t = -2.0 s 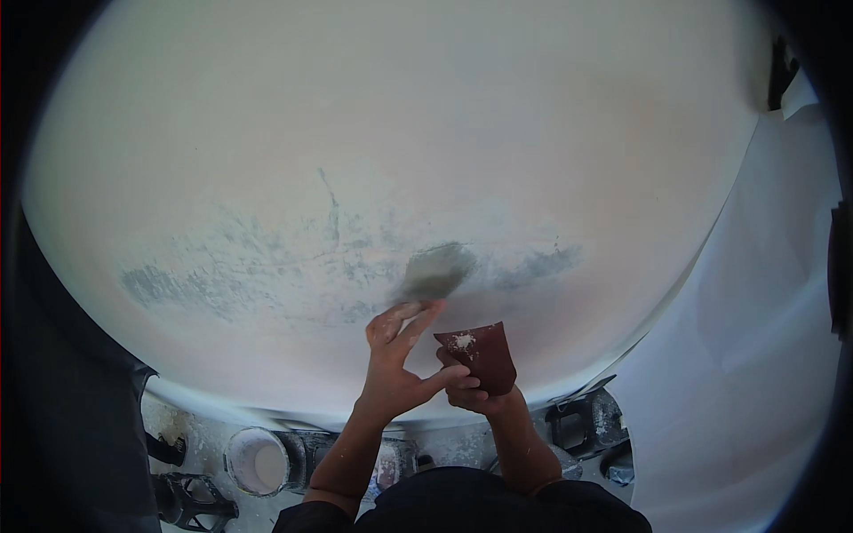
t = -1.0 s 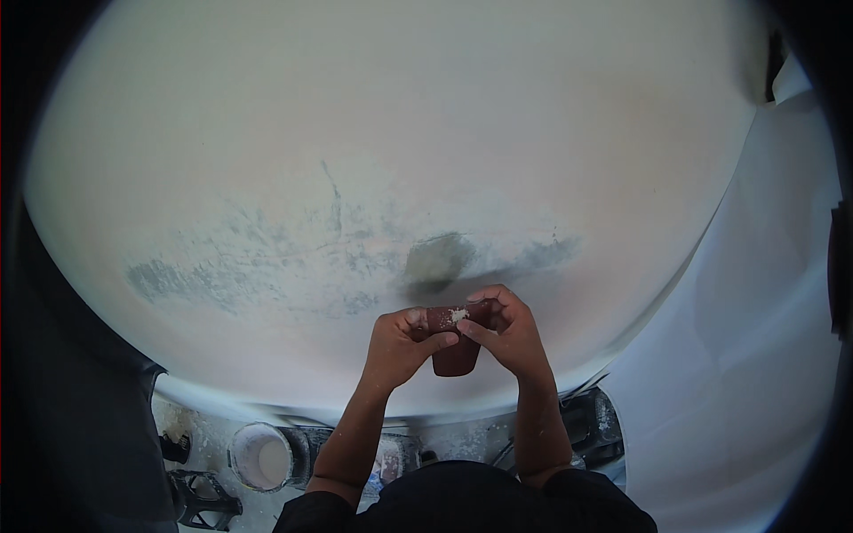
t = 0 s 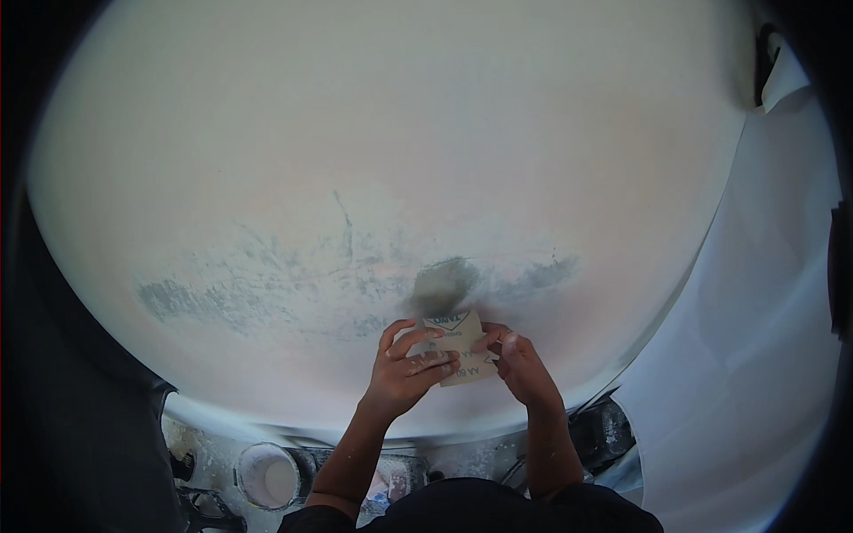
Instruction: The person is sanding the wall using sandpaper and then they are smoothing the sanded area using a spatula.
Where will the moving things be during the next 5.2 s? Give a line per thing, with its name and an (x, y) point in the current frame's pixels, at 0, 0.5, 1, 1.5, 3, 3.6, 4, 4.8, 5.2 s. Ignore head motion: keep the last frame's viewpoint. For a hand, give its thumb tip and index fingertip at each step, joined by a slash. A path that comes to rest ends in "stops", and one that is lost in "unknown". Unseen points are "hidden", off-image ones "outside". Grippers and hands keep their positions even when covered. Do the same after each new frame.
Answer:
reddish-brown sandpaper with beige backing: (458, 346) (442, 288) (449, 296) (440, 299) (436, 287) (431, 326) (428, 320) (436, 331) (471, 348)
left hand: (437, 360)/(451, 363) (425, 309)/(422, 297) (429, 308)/(420, 305) (433, 307)/(427, 313) (430, 303)/(425, 315) (428, 323)/(424, 334) (424, 321)/(420, 327) (433, 339)/(423, 350) (468, 365)/(452, 361)
right hand: (480, 349)/(483, 344) (450, 314)/(458, 308) (454, 301)/(481, 289) (448, 304)/(456, 304) (445, 308)/(453, 317) (439, 326)/(445, 331) (436, 318)/(442, 324) (444, 334)/(447, 338) (452, 342)/(459, 334)

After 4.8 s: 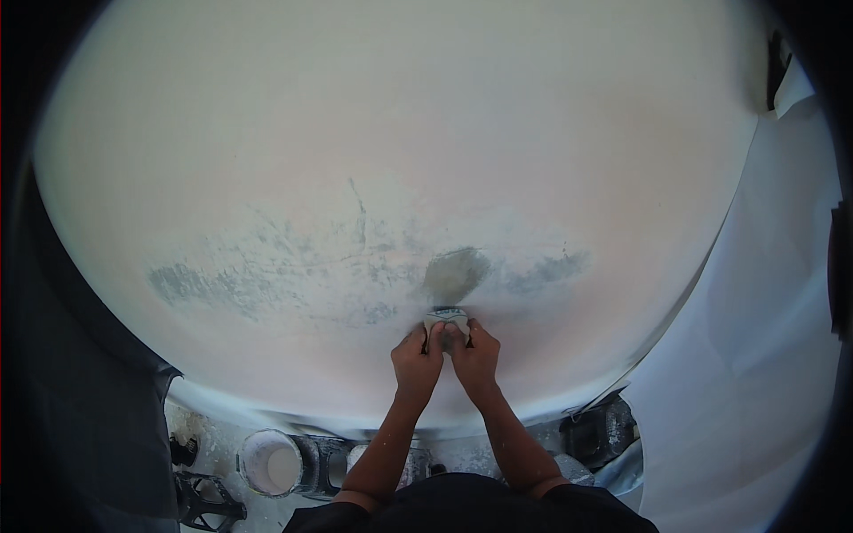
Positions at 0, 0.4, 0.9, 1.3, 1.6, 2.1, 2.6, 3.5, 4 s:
reddish-brown sandpaper with beige backing: (446, 321) (481, 339) (484, 339) (468, 341) (487, 319) (478, 292) (457, 291) (435, 306) (427, 310)
left hand: (443, 330)/(432, 340) (477, 356)/(461, 351) (484, 362)/(467, 349) (479, 354)/(467, 346) (476, 355)/(474, 345) (399, 308)/(401, 307) (386, 310)/(373, 282) stops
right hand: (454, 325)/(457, 329) (462, 333)/(469, 325) (473, 335)/(477, 328) (485, 329)/(488, 323) (466, 340)/(468, 318) (473, 303)/(483, 281) (465, 294)/(459, 283) (452, 305)/(441, 288) (451, 310)/(436, 293)

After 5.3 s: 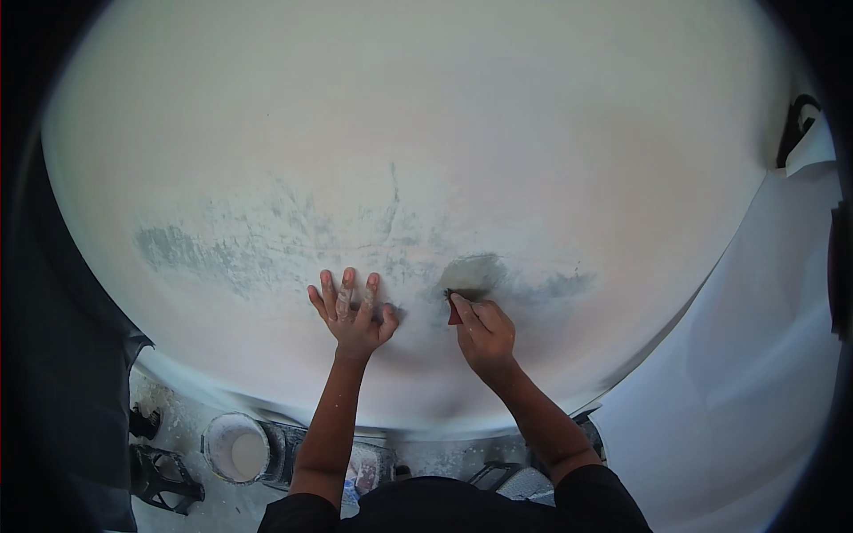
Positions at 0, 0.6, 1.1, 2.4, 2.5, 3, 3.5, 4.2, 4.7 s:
reddish-brown sandpaper with beige backing: (454, 308) (428, 322) (433, 323) (419, 327) (435, 316) (440, 314) (446, 317) (430, 324) (426, 331)
right hand: (449, 325)/(440, 304) (446, 325)/(437, 306) (450, 327)/(444, 308) (432, 333)/(422, 314) (444, 326)/(436, 305) (446, 324)/(439, 304) (448, 328)/(442, 309) (441, 333)/(435, 315) (440, 336)/(435, 319)

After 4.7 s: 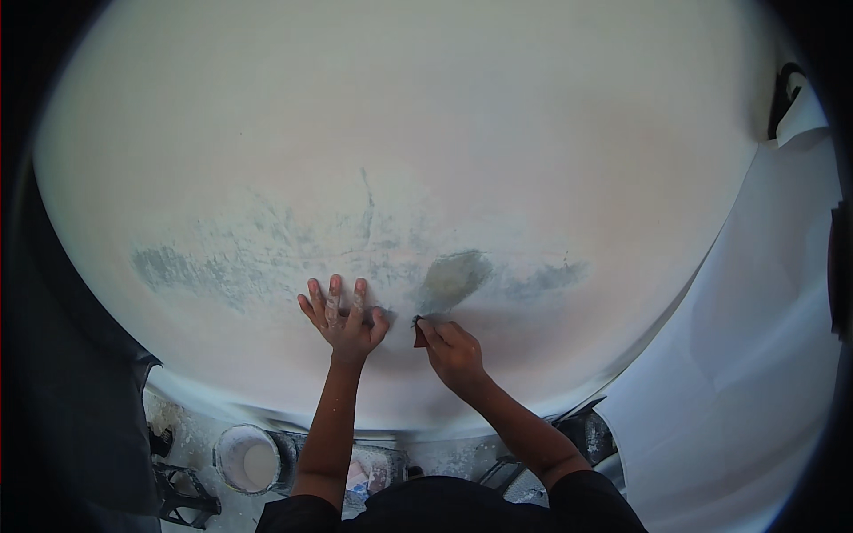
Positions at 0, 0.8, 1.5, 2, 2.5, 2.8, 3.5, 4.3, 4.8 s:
reddish-brown sandpaper with beige backing: (420, 332) (464, 313) (506, 306) (491, 311) (494, 352) (494, 381) (488, 373) (490, 359) (512, 352)
left hand: (373, 309)/(363, 279) (364, 310)/(353, 281) (364, 312)/(351, 282) (366, 312)/(353, 283) (447, 340)/(450, 316) (491, 359)/(488, 343) (490, 359)/(482, 353) (482, 343)/(467, 336) (482, 335)/(467, 321)
right hand: (434, 335)/(428, 318) (466, 304)/(473, 311) (492, 299)/(501, 293) (494, 305)/(501, 300) (511, 333)/(499, 328) (497, 356)/(487, 347) (488, 368)/(479, 361) (500, 374)/(498, 339) (495, 355)/(503, 330)

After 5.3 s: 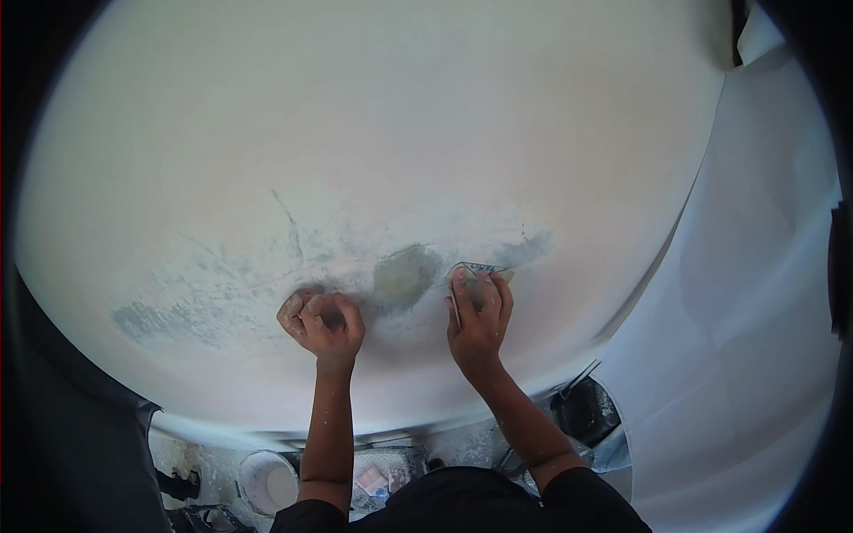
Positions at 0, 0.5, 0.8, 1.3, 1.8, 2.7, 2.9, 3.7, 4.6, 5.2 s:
reddish-brown sandpaper with beige backing: (480, 282) (482, 288) (495, 279) (467, 294) (461, 296) (475, 284) (448, 300) (492, 279) (467, 284) (460, 292)
right hand: (454, 301)/(459, 276) (459, 312)/(458, 279) (461, 307)/(466, 273) (450, 315)/(452, 280) (446, 314)/(452, 281) (445, 309)/(451, 277) (440, 311)/(448, 279) (450, 302)/(463, 268) (437, 307)/(443, 271) (442, 314)/(443, 279)

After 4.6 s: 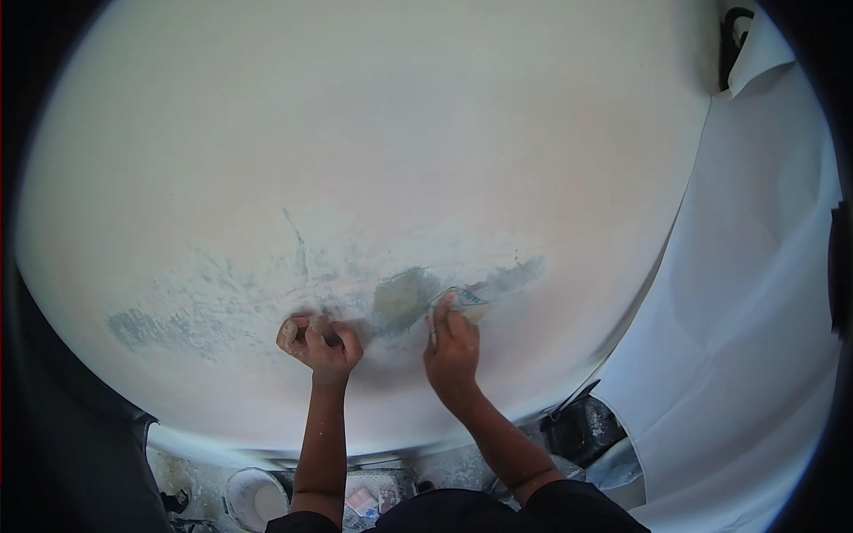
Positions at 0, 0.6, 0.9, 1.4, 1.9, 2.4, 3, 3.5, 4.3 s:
reddish-brown sandpaper with beige backing: (460, 308) (453, 316) (455, 314) (478, 304) (488, 298) (468, 310) (467, 305) (441, 323) (466, 315)
right hand: (431, 329)/(437, 295) (435, 337)/(437, 303) (441, 327)/(451, 296) (450, 320)/(462, 290) (447, 323)/(458, 292) (448, 324)/(459, 292) (435, 330)/(441, 297) (424, 338)/(429, 307) (445, 337)/(450, 302)

